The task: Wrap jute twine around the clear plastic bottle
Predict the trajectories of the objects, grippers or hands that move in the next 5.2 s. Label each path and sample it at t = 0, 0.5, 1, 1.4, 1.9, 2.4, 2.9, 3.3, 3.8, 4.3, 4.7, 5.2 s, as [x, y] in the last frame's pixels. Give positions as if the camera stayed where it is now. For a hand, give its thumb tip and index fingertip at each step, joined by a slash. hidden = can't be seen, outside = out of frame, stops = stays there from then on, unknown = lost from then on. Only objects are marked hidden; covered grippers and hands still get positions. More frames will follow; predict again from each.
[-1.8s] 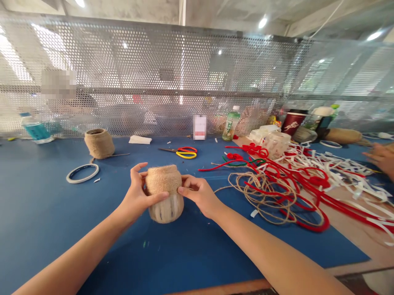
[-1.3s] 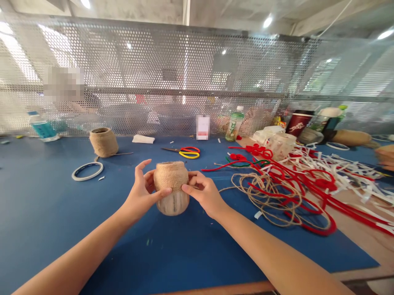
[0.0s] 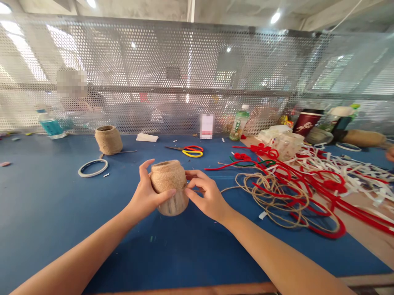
left hand: [175, 189]/[156, 161] [175, 190]/[156, 161] [176, 190]/[154, 162] [177, 191]/[153, 161] [175, 189]/[154, 162] [174, 190]/[155, 162] [172, 188]/[156, 161] [171, 187]/[156, 161] [172, 189]/[157, 162] [171, 189]/[158, 162] [170, 190]/[158, 162] [172, 199]/[161, 162]

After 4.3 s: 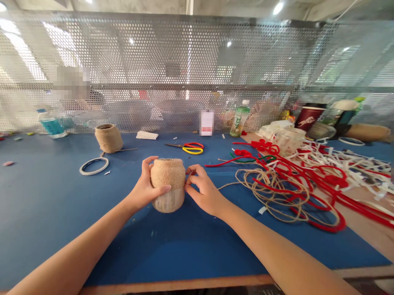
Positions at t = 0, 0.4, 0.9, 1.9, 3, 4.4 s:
twine-wrapped clear plastic bottle: [168, 185] [168, 186] [170, 188] [173, 189] [178, 189] [171, 189]
left hand: [171, 185]/[158, 159] [170, 186]/[158, 159] [172, 195]/[160, 159] [152, 168]/[164, 161] [151, 179]/[161, 156] [182, 196]/[152, 158]
right hand: [186, 185]/[187, 191] [185, 186]/[188, 191] [184, 192]/[189, 188] [194, 182]/[182, 168] [211, 172]/[199, 164] [218, 186]/[218, 189]

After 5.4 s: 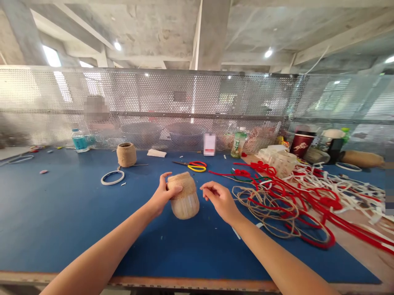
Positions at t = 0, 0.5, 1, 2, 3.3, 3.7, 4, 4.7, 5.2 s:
loose jute twine: [270, 209] [266, 206] [260, 204] [259, 204] [256, 202] [257, 203] [258, 203] stops
left hand: [182, 186]/[173, 175] [185, 190]/[177, 177] [189, 202]/[180, 175] [190, 206]/[179, 174] [192, 207]/[180, 175] [189, 204]/[178, 178] [187, 202]/[176, 177] [187, 206]/[177, 179] [186, 206]/[179, 176]
right hand: [203, 188]/[201, 191] [200, 199]/[196, 201] [199, 199]/[196, 203] [200, 198]/[199, 201] [197, 205]/[195, 207] [197, 203]/[198, 203] [199, 200]/[199, 204] [199, 201]/[203, 205] [196, 202]/[197, 191]

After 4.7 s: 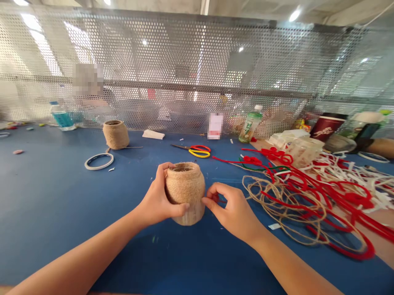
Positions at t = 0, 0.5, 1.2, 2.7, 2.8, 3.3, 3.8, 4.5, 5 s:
twine-wrapped clear plastic bottle: [185, 193] [188, 194] [188, 192] [184, 191] [184, 191] [189, 190] stops
left hand: [187, 205]/[175, 168] [186, 205]/[178, 164] [184, 200]/[181, 164] [181, 195]/[180, 171] [181, 195]/[180, 171] [182, 194]/[186, 168] [184, 192]/[187, 172] [181, 197]/[186, 173] [193, 199]/[185, 176]
right hand: [204, 197]/[209, 203] [199, 200]/[201, 183] [201, 196]/[204, 186] [203, 193]/[204, 198] [203, 193]/[205, 197] [207, 192]/[213, 197] [208, 191]/[212, 196] [207, 190]/[212, 196] [203, 194]/[207, 198]

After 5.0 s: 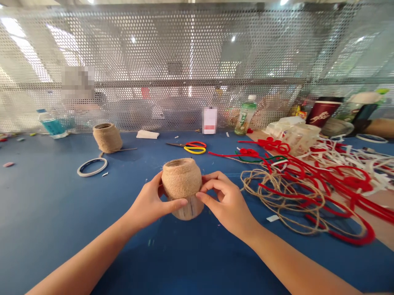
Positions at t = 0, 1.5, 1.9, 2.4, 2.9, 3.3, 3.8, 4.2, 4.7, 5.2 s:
left hand: [186, 199]/[178, 175] [187, 197]/[173, 169] [187, 197]/[173, 169] [187, 198]/[173, 170] [187, 196]/[170, 172] [182, 192]/[169, 176] [186, 198]/[170, 170] [184, 195]/[169, 171] [184, 198]/[170, 170] [188, 204]/[165, 163]
right hand: [197, 192]/[201, 196] [198, 195]/[198, 199] [200, 194]/[199, 198] [200, 194]/[199, 198] [198, 195]/[200, 200] [198, 195]/[199, 199] [195, 196]/[204, 206] [196, 199]/[201, 207] [195, 197]/[198, 205] [194, 198]/[197, 207]

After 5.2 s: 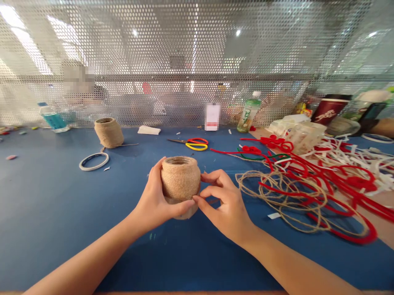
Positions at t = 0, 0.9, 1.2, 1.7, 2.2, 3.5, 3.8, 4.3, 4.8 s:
left hand: [190, 200]/[167, 158] [186, 192]/[172, 163] [186, 194]/[172, 163] [190, 198]/[161, 153] [186, 195]/[166, 157] [189, 201]/[167, 155] [188, 202]/[170, 159] stops

